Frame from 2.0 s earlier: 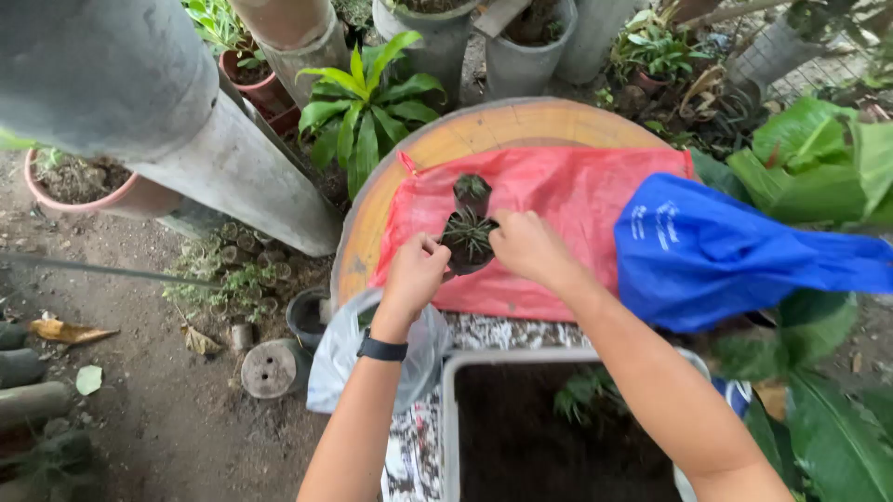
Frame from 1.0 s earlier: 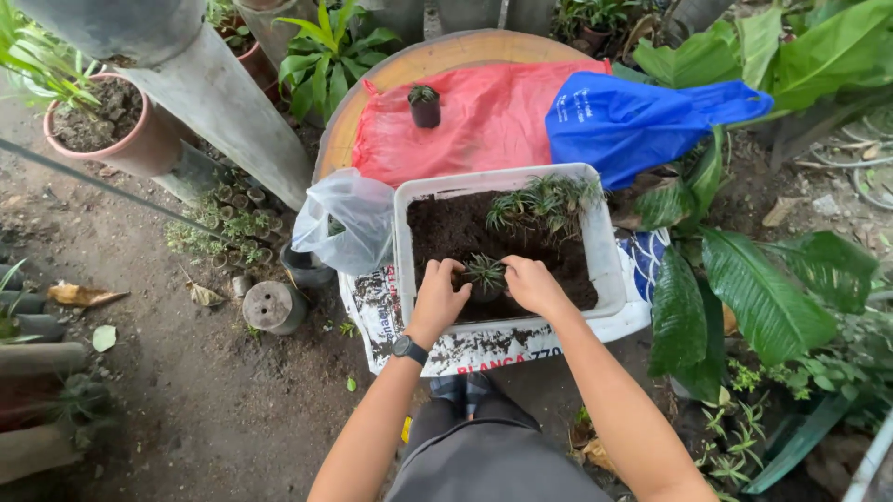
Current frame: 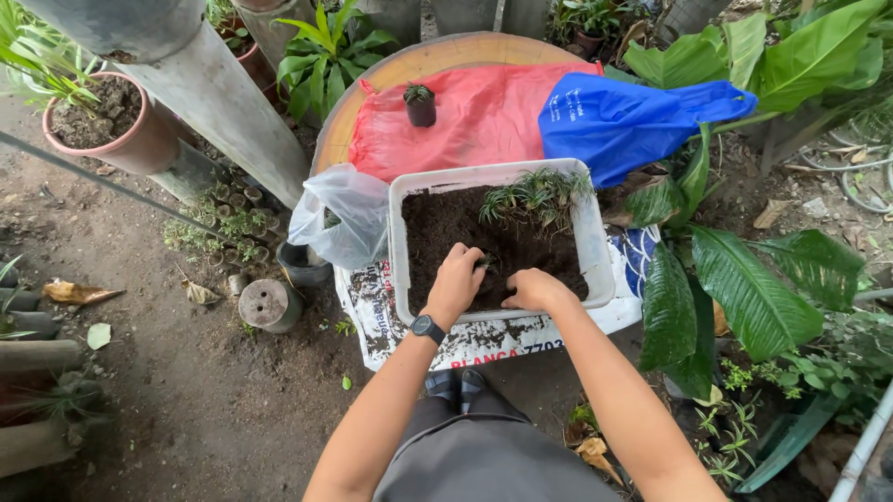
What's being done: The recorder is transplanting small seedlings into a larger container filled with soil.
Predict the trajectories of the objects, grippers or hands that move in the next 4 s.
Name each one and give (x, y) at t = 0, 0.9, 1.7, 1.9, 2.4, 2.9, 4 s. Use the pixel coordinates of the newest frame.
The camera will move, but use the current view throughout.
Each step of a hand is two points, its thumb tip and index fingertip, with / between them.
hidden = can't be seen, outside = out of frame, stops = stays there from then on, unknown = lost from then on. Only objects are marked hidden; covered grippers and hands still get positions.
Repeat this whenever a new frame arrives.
left hand: (483, 268)/(481, 256) (485, 282)/(489, 272) (489, 267)/(487, 258) (491, 269)/(490, 259) (489, 270)/(488, 258) (490, 276)/(489, 265) (488, 297)/(492, 290)
right hand: (504, 308)/(512, 292) (486, 254)/(481, 252) (504, 318)/(528, 308) (512, 322)/(513, 305) (493, 295)/(489, 282) (509, 294)/(497, 284) (522, 276)/(518, 266)

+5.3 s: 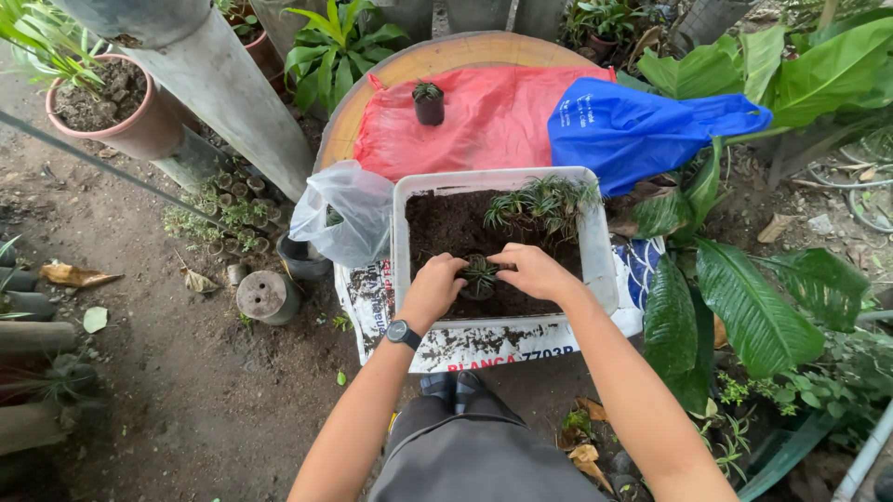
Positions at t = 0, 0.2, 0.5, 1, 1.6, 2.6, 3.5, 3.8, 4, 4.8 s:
left hand: (463, 282)/(465, 266) (461, 283)/(465, 272) (461, 282)/(466, 272) (462, 273)/(465, 265) (467, 283)/(469, 266) (450, 275)/(441, 281) (454, 277)/(446, 285) (460, 265)/(451, 270) (463, 260)/(451, 268) (465, 268)/(467, 261)
right hand: (499, 276)/(488, 259) (495, 276)/(489, 265) (496, 273)/(489, 264) (498, 282)/(498, 268) (496, 269)/(482, 256) (515, 266)/(524, 275) (512, 269)/(519, 278) (509, 266)/(517, 269) (498, 271)/(507, 274) (500, 279)/(502, 273)

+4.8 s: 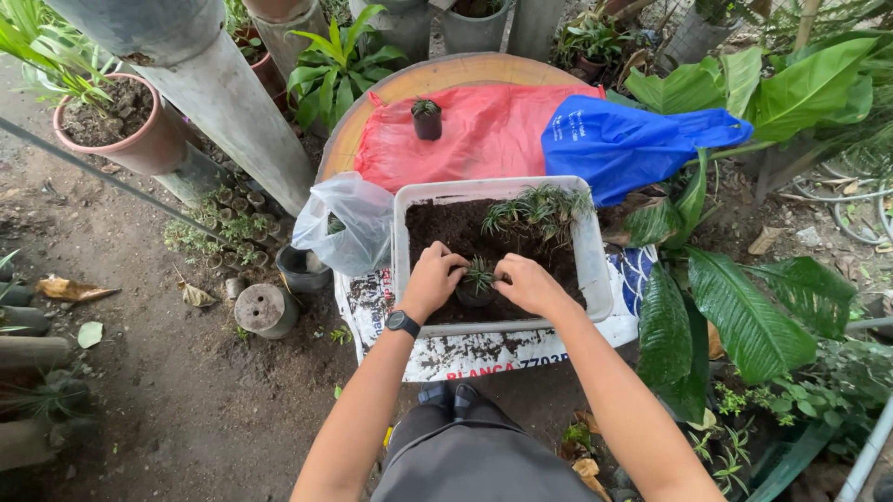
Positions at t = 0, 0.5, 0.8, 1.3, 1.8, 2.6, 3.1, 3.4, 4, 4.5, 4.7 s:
seedling in black nursery bag: (476, 283) (477, 281) (476, 279) (478, 280) (483, 281) (495, 233) (458, 140) (434, 146) (436, 152) stops
seedling in black nursery bag: (427, 120) (427, 120) (427, 120) (427, 120) (427, 120) (427, 120) (427, 120) (427, 120) (478, 155) stops
left hand: (463, 272)/(465, 264) (459, 264)/(444, 265) (455, 274)/(450, 279) (447, 278)/(436, 289) (464, 284)/(455, 298) (465, 243)/(461, 254) (438, 164)/(439, 172) (427, 177)/(427, 184) (435, 183)/(436, 187) (439, 183)/(443, 189) (446, 187)/(448, 197)
right hand: (497, 281)/(499, 275) (499, 266)/(508, 266) (497, 272)/(503, 279) (508, 279)/(512, 275) (503, 276)/(506, 270) (514, 228)/(509, 233) (487, 133)/(487, 145) (496, 172)/(491, 180) (489, 178)/(490, 168) stops

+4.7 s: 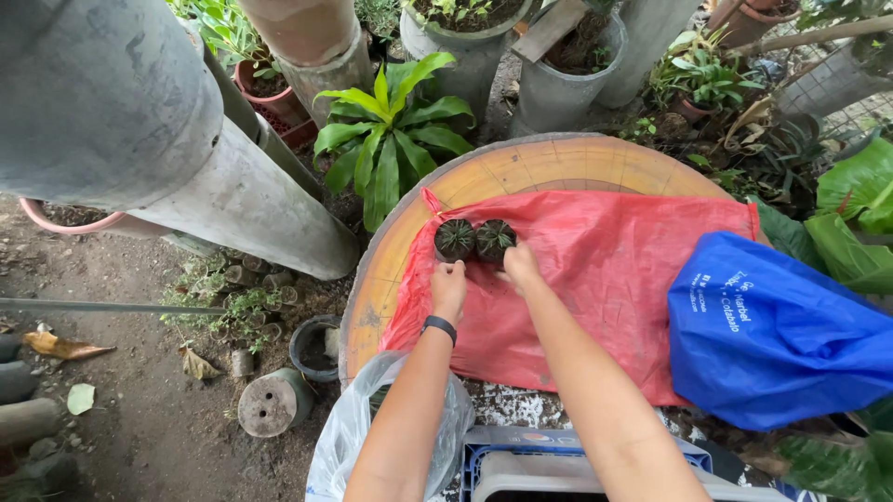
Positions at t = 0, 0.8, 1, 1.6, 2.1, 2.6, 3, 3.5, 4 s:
seedling in black nursery bag: (455, 240) (435, 208) stops
seedling in black nursery bag: (494, 241) (465, 207) stops
left hand: (460, 261)/(461, 270) (446, 335)/(444, 300) (423, 343)/(434, 297) (422, 342)/(427, 303) (417, 337)/(422, 305) (434, 359)/(444, 333) (493, 369)/(477, 326) (566, 378)/(547, 346) (601, 402)/(580, 373)
right hand: (509, 252)/(504, 237) (498, 284)/(489, 280) (459, 318)/(456, 292) (469, 335)/(464, 321) (438, 333)/(443, 321) (723, 409)/(737, 392) (676, 405)/(691, 388) (604, 335)/(602, 332) (594, 341)/(587, 346)

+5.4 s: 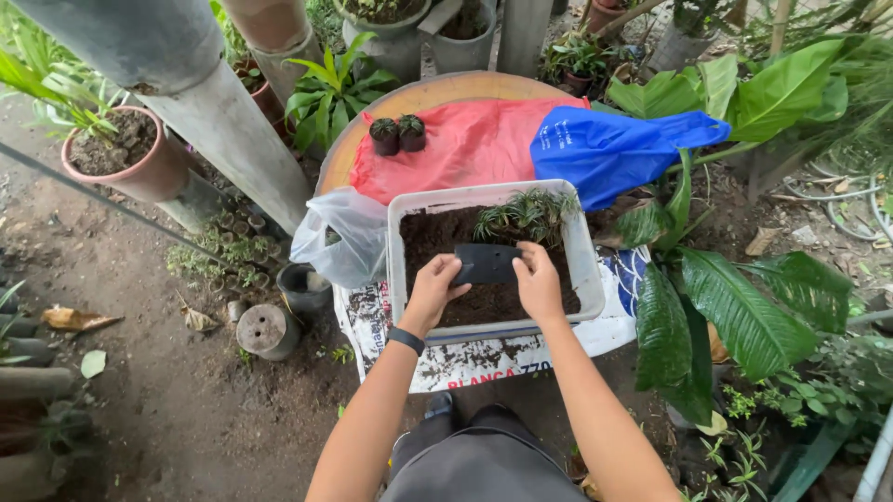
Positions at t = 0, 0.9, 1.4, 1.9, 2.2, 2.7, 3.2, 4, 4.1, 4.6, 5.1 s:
empty black plastic nursery bag: (486, 264) (468, 256) (469, 254) (467, 257) (466, 259) (479, 267) (472, 266) (468, 261) (476, 258) (492, 260) (486, 262)
left hand: (457, 261)/(461, 263) (466, 269)/(468, 272) (468, 267)/(473, 270) (468, 267)/(472, 272) (472, 268)/(472, 274) (457, 264)/(457, 270) (469, 266)/(463, 275) (466, 267)/(457, 272) (472, 269)/(462, 273) (489, 286)/(479, 287) (500, 296)/(494, 292)
right hand: (517, 259)/(518, 247) (475, 278)/(476, 271) (478, 275)/(477, 266) (479, 274)/(477, 268) (481, 273)/(480, 270) (503, 261)/(505, 261) (489, 267)/(491, 264) (482, 272)/(481, 272) (482, 270)/(490, 285) (510, 247)/(506, 268) (501, 259)/(498, 262)

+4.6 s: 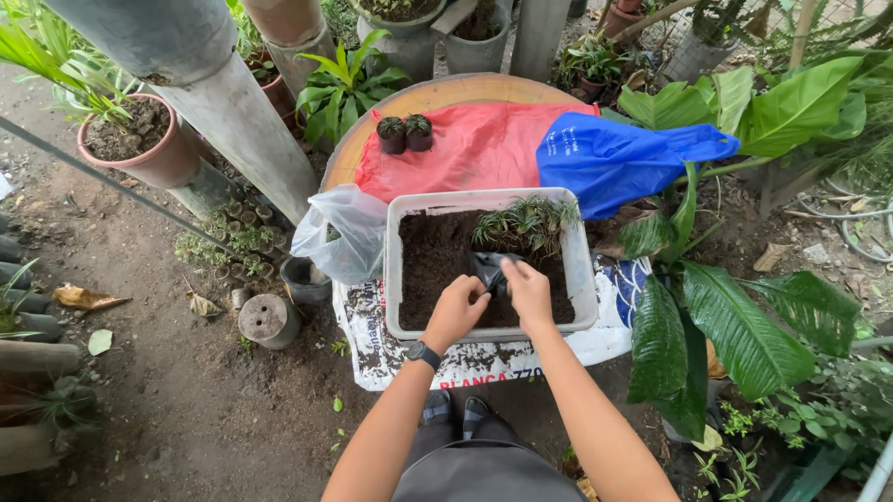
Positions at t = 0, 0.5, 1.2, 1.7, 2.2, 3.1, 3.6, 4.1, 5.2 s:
empty black plastic nursery bag: (493, 271) (486, 272) (484, 276) (496, 272) (486, 280) (487, 270) (476, 287) (483, 280) (478, 279)
left hand: (488, 297)/(478, 297) (497, 307)/(492, 303) (472, 275)/(441, 240) (471, 271)/(475, 265) (457, 275)/(461, 259) (455, 283)/(464, 259) (452, 272)/(459, 265) (464, 279)/(464, 266) (459, 281)/(462, 261)
right hand: (511, 259)/(507, 280) (502, 270)/(499, 273) (502, 277)/(512, 274) (493, 277)/(490, 269) (494, 284)/(491, 280) (492, 278)/(485, 287) (456, 326)/(460, 285) (482, 286)/(479, 290) (483, 269)/(471, 270)

